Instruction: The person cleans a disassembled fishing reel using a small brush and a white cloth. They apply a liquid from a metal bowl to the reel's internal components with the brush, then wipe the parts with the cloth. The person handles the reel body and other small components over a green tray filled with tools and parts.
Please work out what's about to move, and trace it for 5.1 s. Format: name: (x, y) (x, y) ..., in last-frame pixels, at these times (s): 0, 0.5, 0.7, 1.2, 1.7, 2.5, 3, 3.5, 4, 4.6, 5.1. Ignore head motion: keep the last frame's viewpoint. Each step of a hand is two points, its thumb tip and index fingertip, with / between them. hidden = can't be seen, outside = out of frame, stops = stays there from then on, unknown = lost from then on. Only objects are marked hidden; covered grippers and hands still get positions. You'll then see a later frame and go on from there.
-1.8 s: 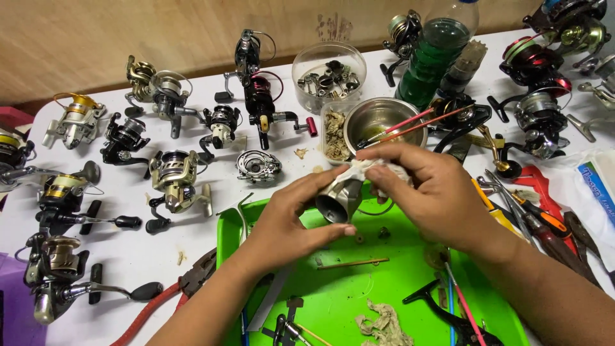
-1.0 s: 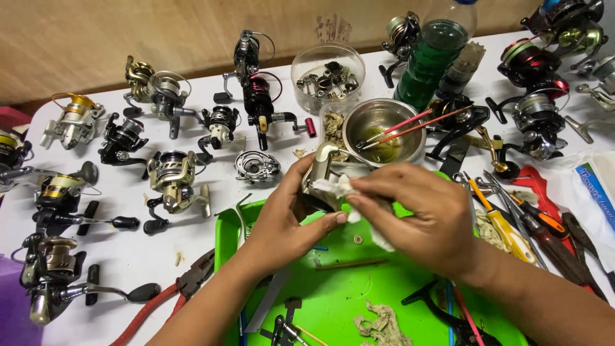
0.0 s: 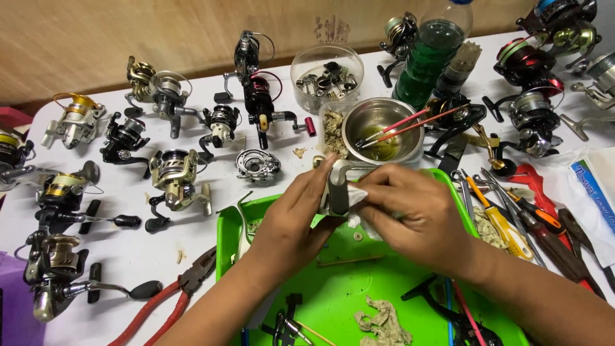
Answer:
silver reel rotor with bail wire: (335, 190) (331, 187) (323, 182) (333, 202) (331, 203) (337, 198) (331, 196) (325, 197) (333, 204) (331, 205) (334, 201)
white cloth: (357, 200) (351, 207) (360, 206) (338, 192) (335, 189) (332, 210) (360, 216) (377, 177) (337, 198) stops
left hand: (341, 213)/(331, 159) (341, 219)/(331, 155) (335, 213)/(319, 150) (335, 218)/(337, 173) (330, 225)/(323, 199) (330, 217)/(335, 172) (343, 225)/(335, 167) (341, 225)/(331, 166) (344, 233)/(340, 173) (334, 199)/(329, 178) (330, 193)/(330, 177)
right hand: (359, 203)/(350, 192) (358, 210)/(352, 201) (372, 213)/(365, 201) (358, 205)/(347, 186) (348, 206)/(337, 185) (355, 214)/(341, 207) (358, 215)/(351, 214) (387, 188)/(373, 161) (355, 214)/(343, 198) (349, 216)/(342, 195) (349, 214)/(342, 196)

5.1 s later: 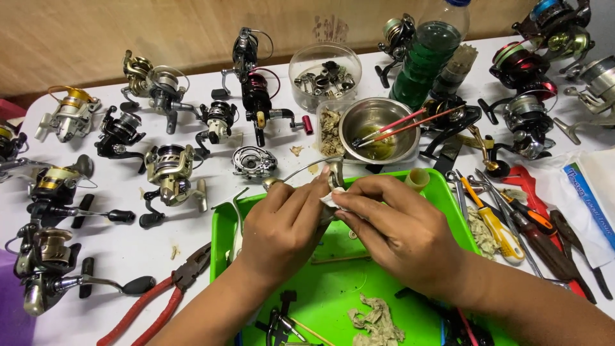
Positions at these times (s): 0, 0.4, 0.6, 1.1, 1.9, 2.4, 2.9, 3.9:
silver reel rotor with bail wire: (329, 199) (329, 199) (327, 198) (311, 181) (306, 182) (331, 188) (327, 242) (366, 328)
white cloth: (334, 197) (335, 200) (333, 200) (347, 253) (341, 308) stops
left hand: (325, 191)/(325, 175) (325, 195)/(326, 175) (325, 190)/(326, 175) (331, 199)/(313, 161) (320, 201)/(309, 151) (330, 207)/(321, 164) (331, 270)/(315, 223) (230, 251)/(226, 221)
right hand: (343, 212)/(337, 194) (341, 213)/(339, 196) (340, 215)/(338, 197) (352, 260)/(343, 254) (354, 199)/(356, 192) (374, 213)/(367, 140) (337, 275)/(317, 215) outside/(362, 313)

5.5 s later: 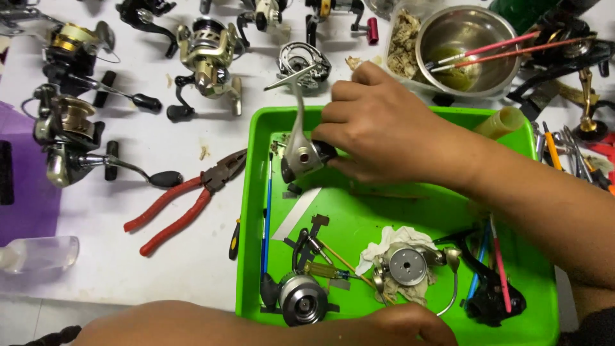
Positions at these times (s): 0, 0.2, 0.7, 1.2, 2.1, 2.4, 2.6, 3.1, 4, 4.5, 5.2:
silver reel rotor with bail wire: (406, 267) (406, 267) (406, 267) (406, 267) (400, 278) (406, 203) (343, 155) (286, 165) (316, 156) stops
white cloth: (394, 242) (394, 242) (394, 242) (394, 242) (394, 242) (394, 242) (394, 242) (394, 242) (477, 282) (571, 112) (485, 139)
silver reel body with shaft: (306, 154) (324, 150) (402, 119) (404, 111) (356, 94) (281, 41) outside (235, 10) (414, 134) (421, 157) (436, 157)
left hand: outside outside/(445, 344) (366, 97)/(370, 76) (387, 151)/(394, 117) (359, 108)/(354, 69) (299, 52)/(276, 13) (228, 8)/outside (262, 19)/outside (393, 162)/(410, 115) (394, 185)/(413, 143) (406, 196)/(414, 131)
right hand: (333, 159)/(325, 134) (347, 157)/(342, 127) (398, 142)/(397, 116) (406, 172)/(411, 103) (407, 277)/(406, 265) (413, 226)/(386, 184) (347, 175)/(350, 153) (301, 180)/(296, 157) (447, 261)/(435, 260) (542, 117)/(527, 101) (446, 155)/(445, 131)

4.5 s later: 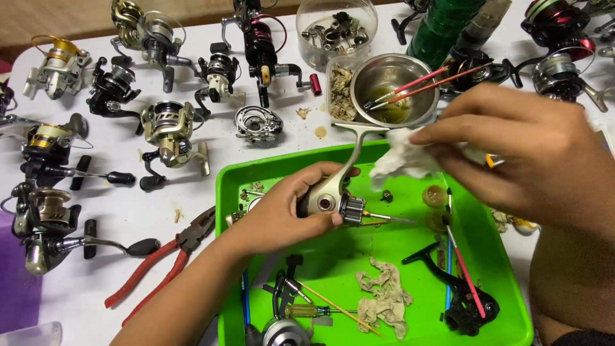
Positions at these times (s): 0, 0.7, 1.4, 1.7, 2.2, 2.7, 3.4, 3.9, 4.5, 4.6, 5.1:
white cloth: (404, 157) (379, 177) (366, 184) (371, 190) (370, 194) (366, 185) (364, 192) (356, 195) (364, 192) (363, 195) (367, 199)
silver reel body with shaft: (329, 199) (337, 200) (322, 183) (319, 180) (329, 193) (317, 183) (325, 193) (323, 192) (329, 198) stops
left hand: (340, 218)/(353, 177) (348, 226)/(349, 168) (307, 169)/(316, 163) (302, 165)/(314, 161) (316, 180)/(325, 169) (302, 163)/(312, 169) (313, 175)/(320, 171) (312, 171)/(321, 172) (321, 181)/(326, 177) stops
right hand: (431, 147)/(415, 137) (377, 185)/(372, 165) (357, 190)/(367, 175) (381, 182)/(351, 163) (348, 211)/(341, 192) (378, 182)/(367, 175) (351, 204)/(356, 194) (360, 202)/(330, 180) (363, 203)/(366, 209) (353, 208)/(362, 213) (343, 204)/(337, 202)

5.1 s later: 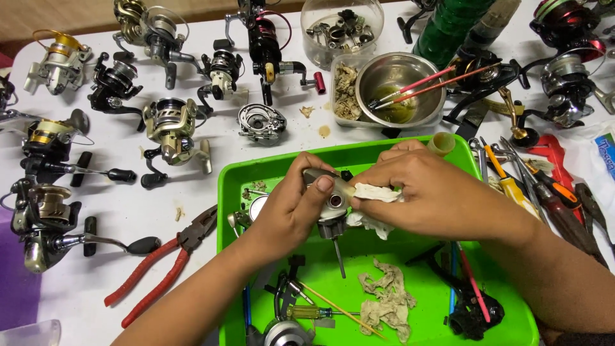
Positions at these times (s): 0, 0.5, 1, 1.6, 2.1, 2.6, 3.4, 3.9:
white cloth: (374, 200) (376, 201) (376, 202) (384, 198) hidden hidden (381, 140) (398, 152)
silver reel body with shaft: (334, 199) (336, 200) (337, 202) (329, 194) (321, 184) (308, 170) (319, 173) (327, 181)
left hand: (326, 180)/(331, 178) (329, 184)/(330, 180) (332, 188)/(331, 180) (319, 173)/(329, 174) (308, 162)/(316, 171) (295, 148)/(303, 165) (302, 170)/(299, 155) (313, 179)/(310, 159)
right hand: (349, 205)/(342, 203) (360, 204)/(345, 194) (358, 205)/(344, 191) (372, 175)/(353, 161) (351, 194)/(335, 177) (367, 165)/(341, 156) (385, 134)/(375, 98) (395, 137)/(368, 103)

